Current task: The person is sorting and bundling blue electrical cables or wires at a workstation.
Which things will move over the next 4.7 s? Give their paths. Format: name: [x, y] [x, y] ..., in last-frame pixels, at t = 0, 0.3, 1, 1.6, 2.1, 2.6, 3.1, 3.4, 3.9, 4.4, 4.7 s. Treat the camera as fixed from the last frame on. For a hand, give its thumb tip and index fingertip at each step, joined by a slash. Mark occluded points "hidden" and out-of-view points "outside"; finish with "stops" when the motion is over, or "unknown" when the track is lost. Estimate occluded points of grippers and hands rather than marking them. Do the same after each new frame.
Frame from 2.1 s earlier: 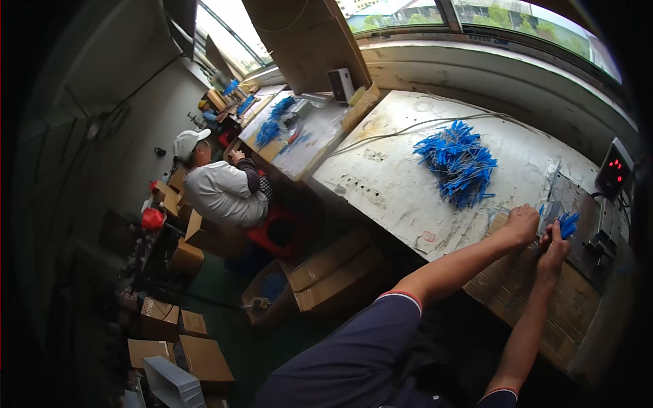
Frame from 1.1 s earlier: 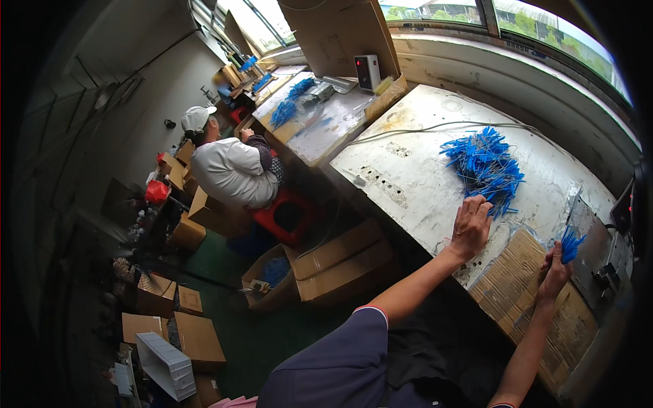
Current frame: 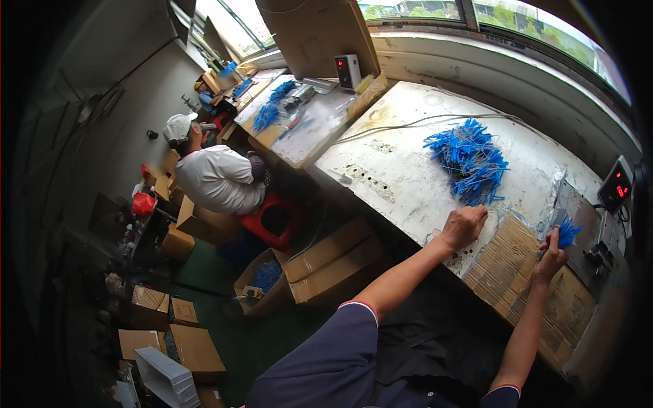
large bundle of blue-tipped wires: [564, 236] [559, 227] [559, 225] [550, 221] [548, 218] [546, 219] [534, 224] [547, 215] [545, 217] [526, 222] [533, 220]
left hand: [485, 216]/[484, 213] [477, 212]/[475, 209] [485, 197]/[475, 189] [481, 199]/[476, 196] [518, 216]/[515, 222] [532, 224]/[528, 228] [514, 215]/[511, 212] [489, 187]/[490, 177] [478, 192]/[477, 190] [499, 212]/[503, 210] [496, 203]/[494, 201]
right hand: [556, 229]/[554, 226] [549, 220]/[547, 221] [549, 221]/[547, 219] [541, 219]/[538, 219] [536, 215]/[534, 220] [534, 218]/[533, 220] [536, 217]/[539, 216] [536, 214]/[535, 215] [536, 216]/[534, 217] [530, 222]/[532, 211] [531, 222]/[534, 212]

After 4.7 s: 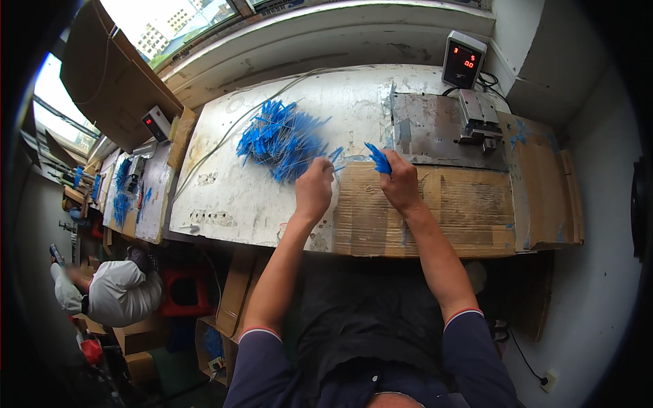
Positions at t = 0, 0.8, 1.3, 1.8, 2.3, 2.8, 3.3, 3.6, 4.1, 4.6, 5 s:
large bundle of blue-tipped wires: [381, 161] [385, 151] [386, 150] [398, 166] [388, 138] [392, 132] [386, 132] [384, 133] [378, 136] [324, 116] [315, 113]
small loose bunch of blue-tipped wires: hidden hidden hidden hidden hidden hidden hidden [295, 119] [286, 104] [281, 102] [284, 113]
left hand: [332, 169]/[329, 168] [331, 151]/[335, 150] [371, 174]/[361, 166] [364, 181]/[357, 179] [299, 156]/[291, 145] [311, 134]/[297, 121] [308, 131]/[298, 125] [304, 131]/[294, 116] [291, 112]/[289, 100] [290, 104]/[288, 95] [303, 119]/[292, 97]
right hand: [379, 164]/[376, 153] [372, 155]/[372, 158] [371, 156]/[373, 158] [382, 170]/[385, 169] [371, 138]/[371, 143] [378, 134]/[377, 142] [373, 136]/[372, 144] [370, 138]/[370, 146] [366, 141]/[366, 150] [308, 124]/[307, 124] [299, 117]/[298, 120]

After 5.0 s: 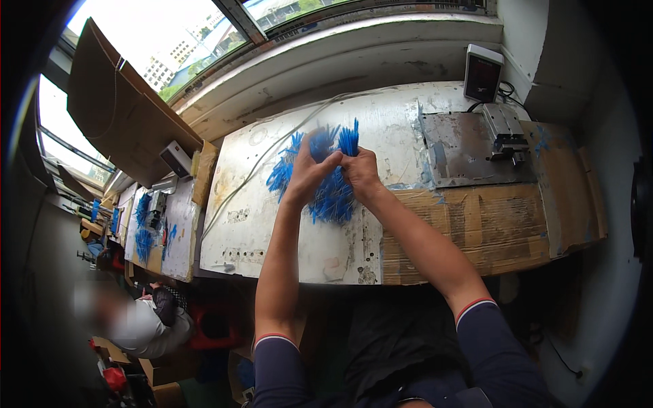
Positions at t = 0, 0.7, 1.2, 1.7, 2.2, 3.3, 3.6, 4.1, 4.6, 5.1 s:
large bundle of blue-tipped wires: [350, 144] [344, 150] [343, 150] [328, 159] [360, 155] [407, 160] [412, 156] [393, 171] [405, 161] [386, 185]
small loose bunch of blue-tipped wires: [319, 147] [316, 155] [300, 158] [274, 165] [250, 176] [300, 148] [325, 157] [342, 166] [341, 170] [361, 174]
left hand: [342, 153]/[324, 128] [333, 164]/[314, 141] [320, 170]/[312, 152] [295, 168]/[285, 151] [254, 170]/[248, 155] [297, 139]/[297, 124] [325, 153]/[329, 135] [331, 156]/[337, 138] [341, 161]/[348, 145] [365, 175]/[373, 160]
right hand: [334, 150]/[334, 152] [329, 158]/[328, 160] [328, 155]/[323, 153] [323, 167]/[324, 163] [345, 164]/[341, 161] [395, 174]/[391, 174] [398, 165]/[395, 165] [386, 175]/[389, 174] [394, 166]/[391, 162] [390, 183]/[383, 177]

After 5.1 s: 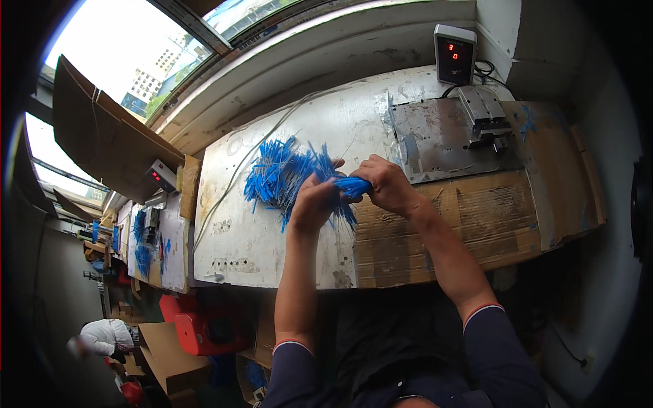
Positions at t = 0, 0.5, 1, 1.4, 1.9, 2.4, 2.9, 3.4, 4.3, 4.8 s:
large bundle of blue-tipped wires: [355, 187] [353, 194] [378, 159] [369, 176] [403, 138] [388, 148] [431, 131] [428, 129] [440, 131] [389, 147]
small loose bunch of blue-tipped wires: [328, 178] [326, 182] [312, 184] [340, 184] [315, 180] [357, 178] [348, 182] [356, 181] [352, 175] [357, 174]
left hand: [330, 180]/[340, 162] [332, 174]/[335, 160] [323, 181]/[322, 168] [351, 188]/[351, 183] [324, 182]/[327, 169] [369, 182]/[371, 173] [359, 186]/[363, 178] [369, 186]/[370, 177] [361, 182]/[364, 175] [367, 178]/[371, 171]
right hand: [360, 184]/[352, 179] [358, 194]/[351, 195] [370, 163]/[368, 159] [374, 173]/[368, 171] [386, 143]/[382, 144] [370, 157]/[372, 159] [417, 119]/[411, 123] [409, 125]/[405, 132] [426, 121]/[419, 124] [369, 158]/[375, 162]

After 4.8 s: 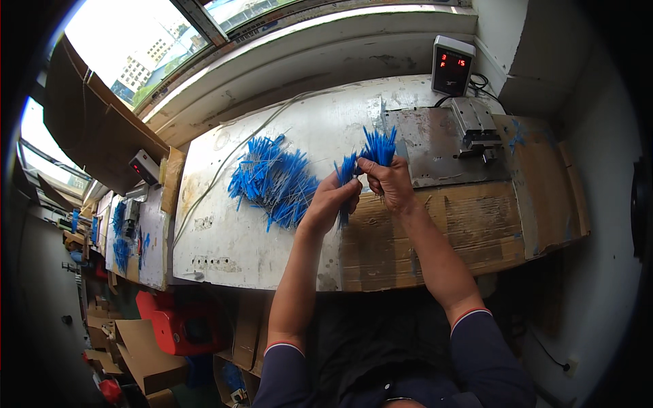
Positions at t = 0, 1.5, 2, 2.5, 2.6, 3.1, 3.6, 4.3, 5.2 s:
large bundle of blue-tipped wires: [381, 152] [373, 158] [374, 158] [372, 160] [373, 159] [373, 162] [376, 159] [381, 150] [440, 138]
left hand: [356, 181]/[360, 175] [349, 176]/[358, 182] [349, 175]/[363, 177] [366, 192]/[364, 193] [367, 192]/[365, 192] [373, 194]/[372, 176] [371, 190]/[365, 194] [373, 195]/[369, 178] [367, 187]/[372, 175]
right hand: [360, 161]/[365, 166] [358, 172]/[357, 168] [358, 171]/[356, 169] [356, 177]/[356, 175] [357, 177]/[357, 175] [356, 174]/[358, 174] [357, 171]/[359, 174] [366, 160]/[365, 163] [424, 128]/[420, 129]

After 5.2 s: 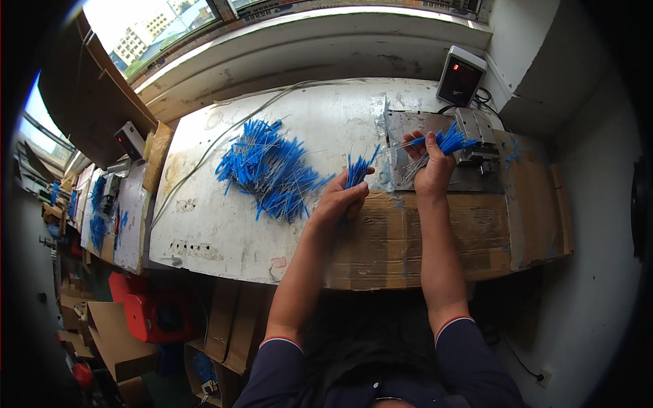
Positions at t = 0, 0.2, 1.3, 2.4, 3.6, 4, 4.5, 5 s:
large bundle of blue-tipped wires: [444, 145] [446, 147] [391, 149] [428, 154] [424, 179] [391, 156] [467, 145] [415, 180]
small loose bunch of blue-tipped wires: [355, 176] [349, 174] [348, 174] [341, 172] [357, 180] [375, 191] [356, 177] [329, 176]
left hand: [366, 184]/[371, 172] [359, 180]/[365, 170] [356, 178]/[363, 171] [360, 172]/[355, 171] [376, 192]/[375, 178] [388, 208]/[389, 192] [369, 185]/[372, 173] [345, 170]/[344, 155]
right hand: [430, 133]/[425, 133] [432, 133]/[427, 135] [368, 154]/[372, 159] [406, 145]/[406, 149] [405, 187]/[404, 184] [374, 169]/[377, 175] [438, 135]/[438, 140] [391, 174]/[392, 177]

